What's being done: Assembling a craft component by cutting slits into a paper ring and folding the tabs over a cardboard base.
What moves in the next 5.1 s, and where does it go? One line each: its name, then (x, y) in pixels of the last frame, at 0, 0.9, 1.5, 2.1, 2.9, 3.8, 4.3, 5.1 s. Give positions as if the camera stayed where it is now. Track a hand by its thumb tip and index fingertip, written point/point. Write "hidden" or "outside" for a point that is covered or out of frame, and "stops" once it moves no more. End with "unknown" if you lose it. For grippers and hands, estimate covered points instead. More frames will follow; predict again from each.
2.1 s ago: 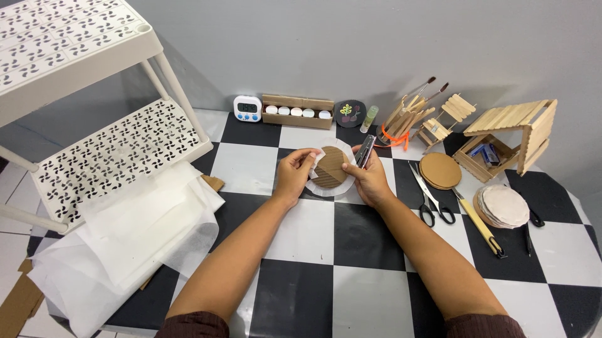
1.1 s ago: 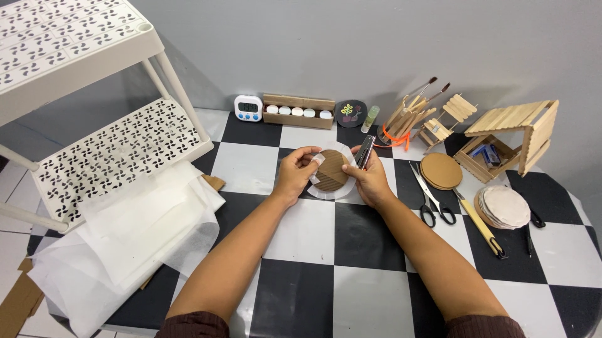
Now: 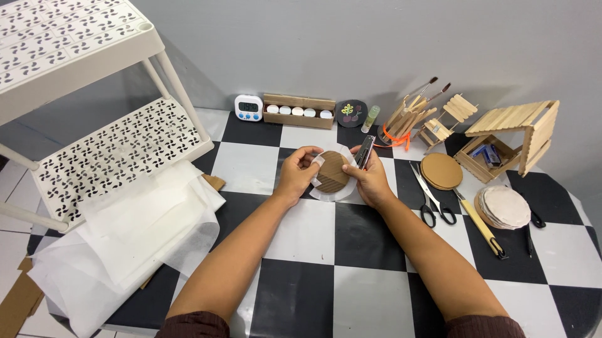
cardboard disc with white paper rim: (331, 173) (332, 173) (332, 174) (332, 174) (334, 187) (328, 195) (327, 192) (328, 186)
metal stapler with orange tip: (364, 154) (363, 154) (364, 154) (364, 155) (360, 154) (355, 158) (354, 161) (358, 150)
left hand: (319, 164)/(322, 152) (318, 165)/(324, 153) (318, 164)/(325, 154) (318, 165)/(326, 154) (325, 170)/(334, 162) (332, 180)/(329, 167) (334, 177)/(331, 165) (330, 172)/(326, 161)
right hand: (340, 168)/(351, 150) (339, 167)/(350, 151) (339, 167)/(350, 151) (339, 168)/(350, 150) (342, 166)/(348, 151) (338, 172)/(340, 154) (334, 173)/(340, 157) (348, 158)/(348, 141)

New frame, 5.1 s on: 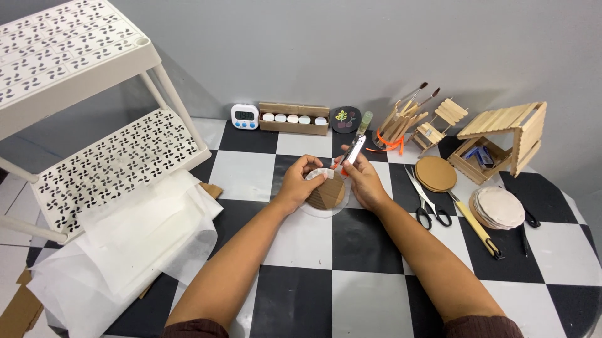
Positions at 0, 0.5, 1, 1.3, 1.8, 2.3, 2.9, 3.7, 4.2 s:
cardboard disc with white paper rim: (325, 191) (323, 189) (325, 190) (326, 191) (325, 191) (326, 190) (324, 191) (324, 190) (317, 178)
metal stapler with orange tip: (354, 154) (353, 150) (338, 150) (337, 151) (332, 154) (333, 153) (332, 153) (335, 150) (349, 149)
left hand: (326, 177)/(322, 166) (324, 176)/(319, 163) (327, 178)/(321, 164) (329, 178)/(320, 164) (329, 178)/(319, 163) (329, 178)/(318, 164) (333, 178)/(325, 160) (333, 181)/(326, 156) (318, 166)/(313, 161)
right hand: (344, 162)/(343, 146) (348, 153)/(342, 148) (342, 149)/(335, 152) (334, 153)/(332, 153) (325, 162)/(325, 157) (325, 160)/(324, 156) (322, 163)/(323, 155) (329, 153)/(329, 148) (343, 148)/(342, 147)

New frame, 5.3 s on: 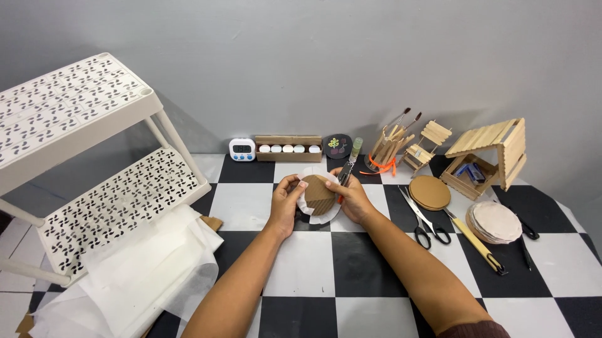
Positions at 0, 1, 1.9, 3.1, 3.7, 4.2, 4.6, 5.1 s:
cardboard disc with white paper rim: (318, 195) (320, 196) (319, 197) (322, 198) (323, 198) (322, 199) (322, 199) (322, 211)
left hand: (305, 183)/(303, 177) (307, 185)/(307, 181) (309, 189)/(304, 174) (308, 191)/(311, 183) (310, 188)/(312, 181) (311, 189)/(308, 181) (310, 188)/(308, 180) (317, 196)/(316, 185)

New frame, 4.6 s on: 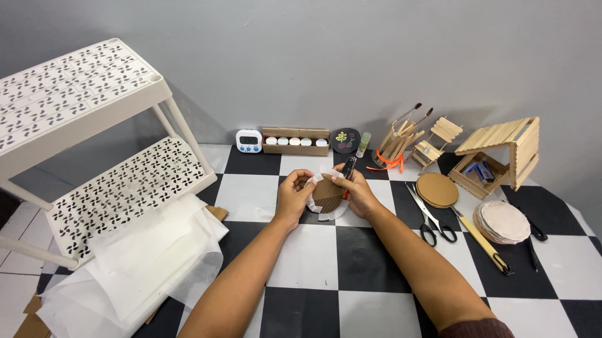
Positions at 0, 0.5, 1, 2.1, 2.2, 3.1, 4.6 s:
cardboard disc with white paper rim: (326, 193) (326, 205) stops
metal stapler with orange tip: (348, 172) (347, 172) (344, 176) (348, 174) (351, 170) (340, 165) (331, 171)
left hand: (315, 182)/(313, 174) (321, 191)/(321, 179) stops
right hand: (333, 178)/(334, 171) (330, 173)/(328, 175) (321, 185)/(323, 184) (327, 175)/(327, 175) (336, 171)/(335, 165) (334, 171)/(340, 154) (325, 182)/(328, 156)

